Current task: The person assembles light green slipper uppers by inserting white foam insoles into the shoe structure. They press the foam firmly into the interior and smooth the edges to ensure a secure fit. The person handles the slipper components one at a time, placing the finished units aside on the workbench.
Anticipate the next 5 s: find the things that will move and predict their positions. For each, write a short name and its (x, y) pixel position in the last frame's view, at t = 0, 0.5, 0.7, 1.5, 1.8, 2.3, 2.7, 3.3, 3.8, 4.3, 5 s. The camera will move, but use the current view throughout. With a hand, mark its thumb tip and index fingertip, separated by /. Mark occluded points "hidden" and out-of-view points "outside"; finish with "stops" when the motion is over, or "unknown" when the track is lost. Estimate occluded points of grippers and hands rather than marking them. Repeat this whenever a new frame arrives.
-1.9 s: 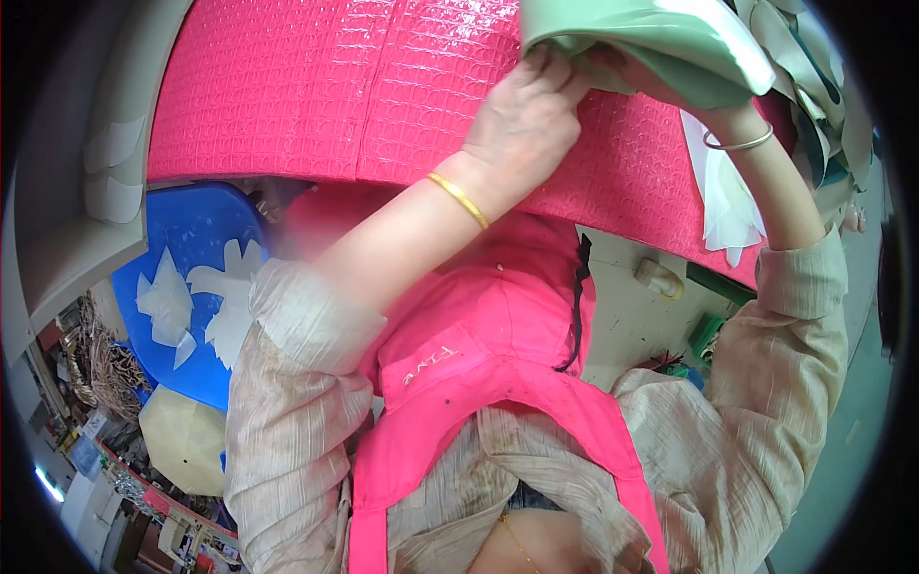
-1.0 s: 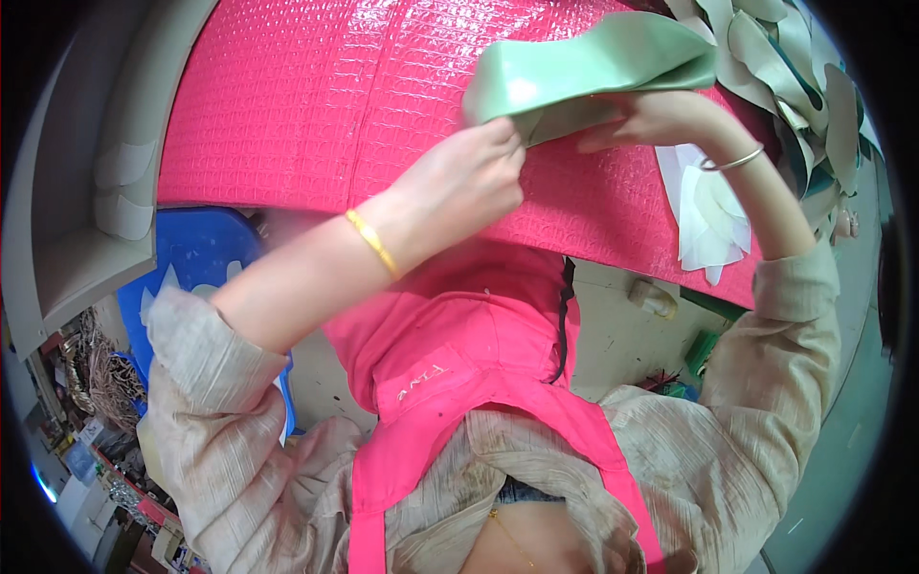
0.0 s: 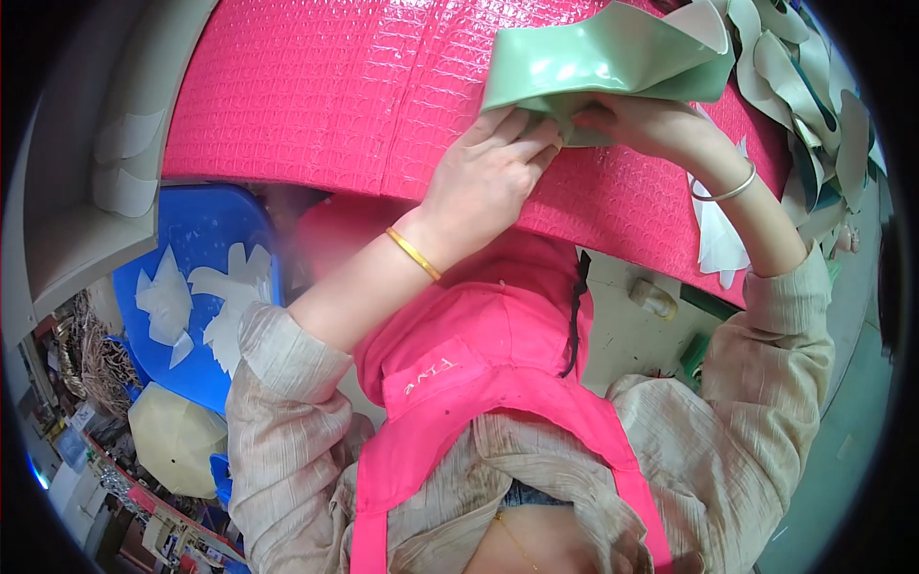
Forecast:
light green shoe upper: (606, 65) (617, 71) (622, 71) (636, 75) (641, 88) (643, 73) (592, 72) (623, 55) (555, 85) (604, 127) (581, 205)
left hand: (531, 165)/(559, 141) (535, 175)/(569, 144) (561, 174)/(586, 145) (615, 179)/(623, 148) (632, 184)/(633, 143) (523, 142)/(527, 121) (585, 220)/(602, 190) (662, 223)/(645, 201) (540, 220)/(524, 177) (582, 21)/(543, 33) (480, 176)/(482, 161)
right hand: (579, 120)/(574, 104) (602, 117)/(589, 97) (604, 128)/(588, 109) (636, 117)/(621, 88) (639, 120)/(624, 95) (542, 155)/(545, 93) (683, 205)/(678, 193) (690, 207)/(669, 172) (586, 99)/(587, 76) (636, 127)/(634, 117) (656, 179)/(648, 166)

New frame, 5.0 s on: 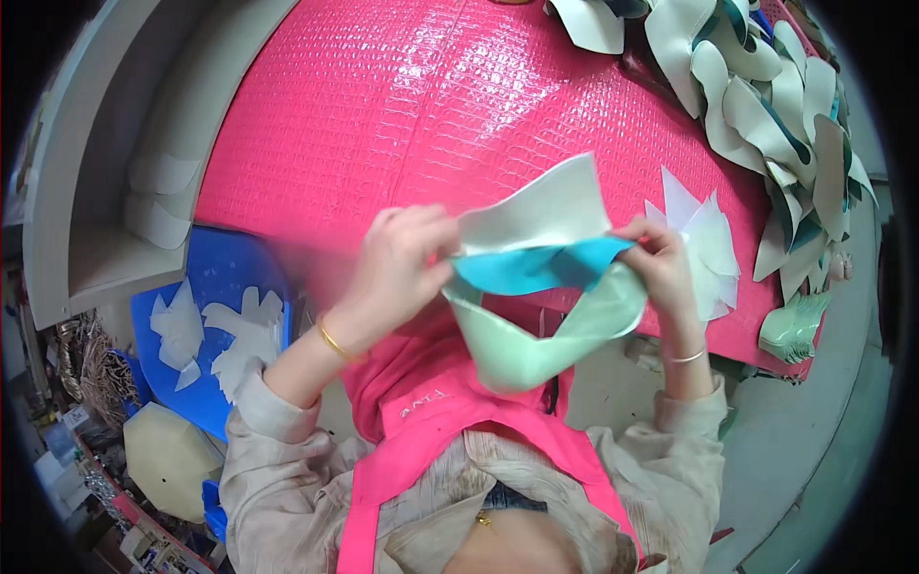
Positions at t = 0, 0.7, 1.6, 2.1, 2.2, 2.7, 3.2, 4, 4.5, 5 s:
light green shoe upper: (538, 273) (520, 177) (563, 233) (580, 228) (578, 226) (585, 227) (528, 202) (541, 278) (556, 292) (557, 290)
left hand: (452, 251)/(452, 239) (488, 357)/(475, 333) (490, 279)/(484, 240) (503, 247)/(506, 209) (501, 243)/(504, 209) (516, 236)/(521, 204) (464, 359)/(486, 322) (519, 273)/(521, 230) (531, 252)/(532, 219) (544, 236)/(543, 211)
right hand: (612, 243)/(605, 232) (538, 176)/(534, 157) (500, 199)/(495, 182) (508, 180)/(507, 159) (523, 179)/(521, 156) (538, 181)/(536, 157) (555, 220)/(548, 185) (533, 202)/(521, 176) (527, 185)/(524, 160) (545, 172)/(538, 151)

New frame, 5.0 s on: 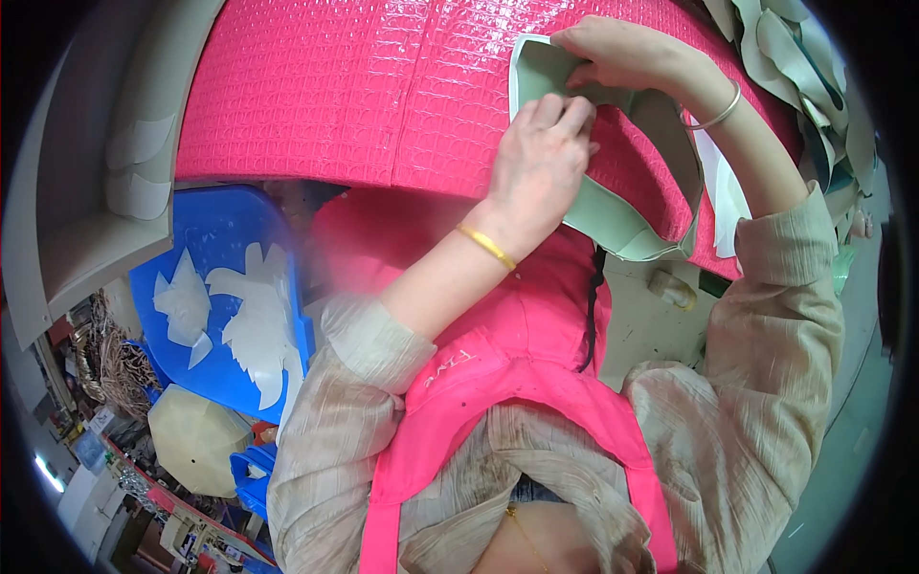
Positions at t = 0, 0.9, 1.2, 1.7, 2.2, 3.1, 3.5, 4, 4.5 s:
light green shoe upper: (603, 212) (633, 106) (589, 189) (569, 168) (599, 89) (619, 119) (630, 122) (626, 113) (652, 133)
left hand: (587, 151)/(584, 121) (596, 130)/(592, 108) (655, 42)/(660, 17) (663, 111)/(652, 100) (651, 161)/(638, 140) (597, 158)/(599, 129) (604, 157)/(609, 130) (613, 162)/(618, 128) (624, 167)/(644, 141)
right hand: (580, 81)/(571, 60) (658, 107)/(642, 80) (644, 118)/(643, 108) (666, 145)/(657, 115) (647, 134)/(632, 110) (614, 103)/(640, 99) (627, 111)/(640, 93) (640, 137)/(651, 109) (675, 165)/(672, 106)

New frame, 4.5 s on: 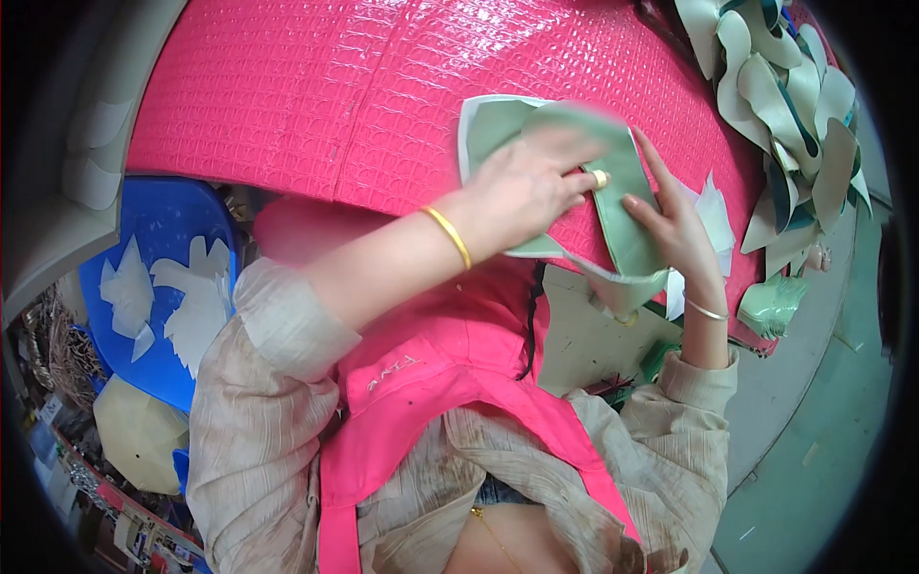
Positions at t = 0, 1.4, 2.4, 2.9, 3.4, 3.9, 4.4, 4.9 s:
light green shoe upper: (610, 165) (531, 146) (544, 48) (490, 32) (515, 50) (594, 93) (639, 98) (631, 117)
left hand: (575, 197)/(600, 172) (512, 59)/(526, 26) outside outside/(485, 13) (492, 4)/(500, 14) (553, 21)/(559, 44) (631, 180)/(616, 192) (608, 188)/(584, 197)
right hand: (629, 200)/(636, 140) (584, 165)/(592, 100) (684, 173)/(644, 163) (481, 69)/(515, 105) (473, 197)/(505, 220) (614, 236)/(681, 174) (668, 153)/(664, 126) (682, 127)/(659, 114)

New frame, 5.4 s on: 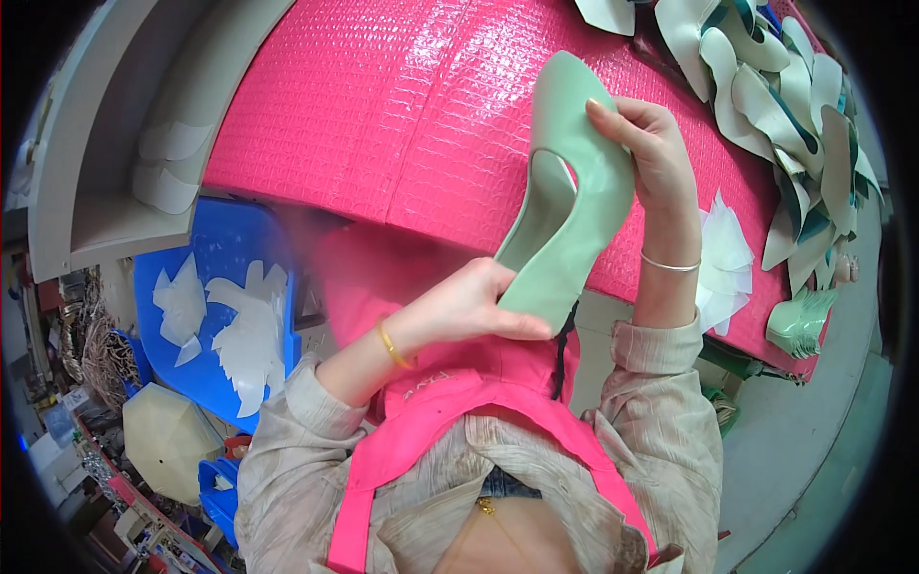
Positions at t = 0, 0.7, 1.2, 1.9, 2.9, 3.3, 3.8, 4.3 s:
light green shoe upper: (582, 194) (501, 166) (496, 174) (434, 157) (456, 82) (469, 125) (434, 154) (460, 168)
left hand: (544, 321)/(545, 305) (427, 177)/(420, 148) (480, 187)/(480, 185) (461, 249)/(466, 241) (400, 109)/(436, 93) (432, 90)/(461, 95) (395, 69)/(417, 84) (407, 105)/(436, 118)
right hand: (603, 94)/(585, 111) (574, 232)/(552, 206) (521, 233)/(529, 217) (603, 250)/(581, 216) (675, 194)/(645, 176) (501, 160)/(506, 158) (506, 284)/(529, 285) (541, 282)/(554, 268)

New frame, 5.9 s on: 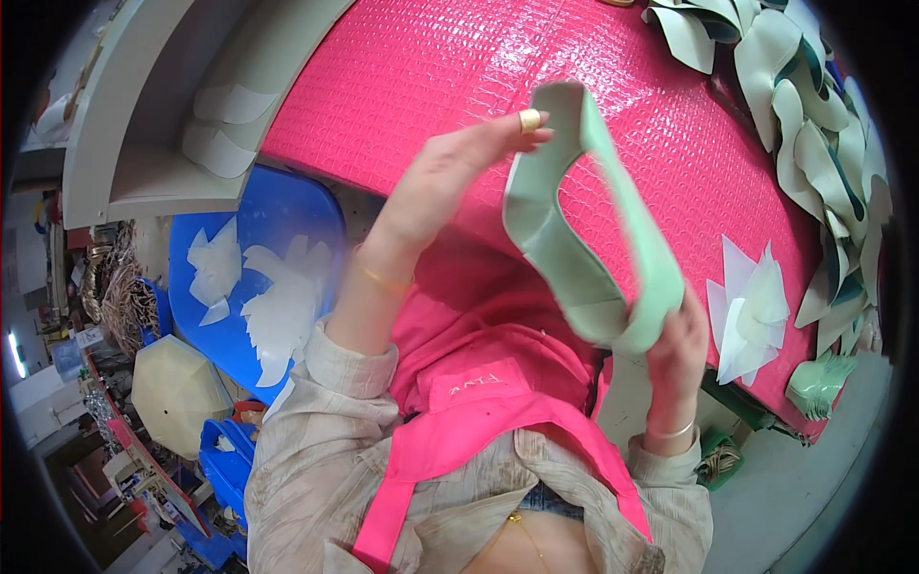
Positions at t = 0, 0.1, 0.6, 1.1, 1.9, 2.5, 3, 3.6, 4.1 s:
light green shoe upper: (567, 230) (581, 150) (589, 175) (858, 434) hidden hidden hidden hidden hidden
bunch of white foam pieces: (284, 304) (284, 304) (284, 304) (284, 304) (284, 304) (284, 304) (273, 318) (174, 351) (146, 383)
left hand: (498, 125)/(539, 119) (524, 185)/(537, 158) (501, 202)/(543, 187) (492, 193)/(527, 177) (604, 156)/(617, 140) (272, 303)/(275, 295) (272, 331)/(263, 337) (198, 331)/(197, 334) (169, 353)/(165, 346)
right hand: (667, 305)/(652, 269) (699, 265)/(706, 235) (668, 329)/(666, 325) (851, 398)/(852, 404) (852, 293)/(853, 284) (540, 140)/(545, 130) (469, 169)/(473, 159) (368, 249)/(366, 237) (318, 338)/(249, 292)

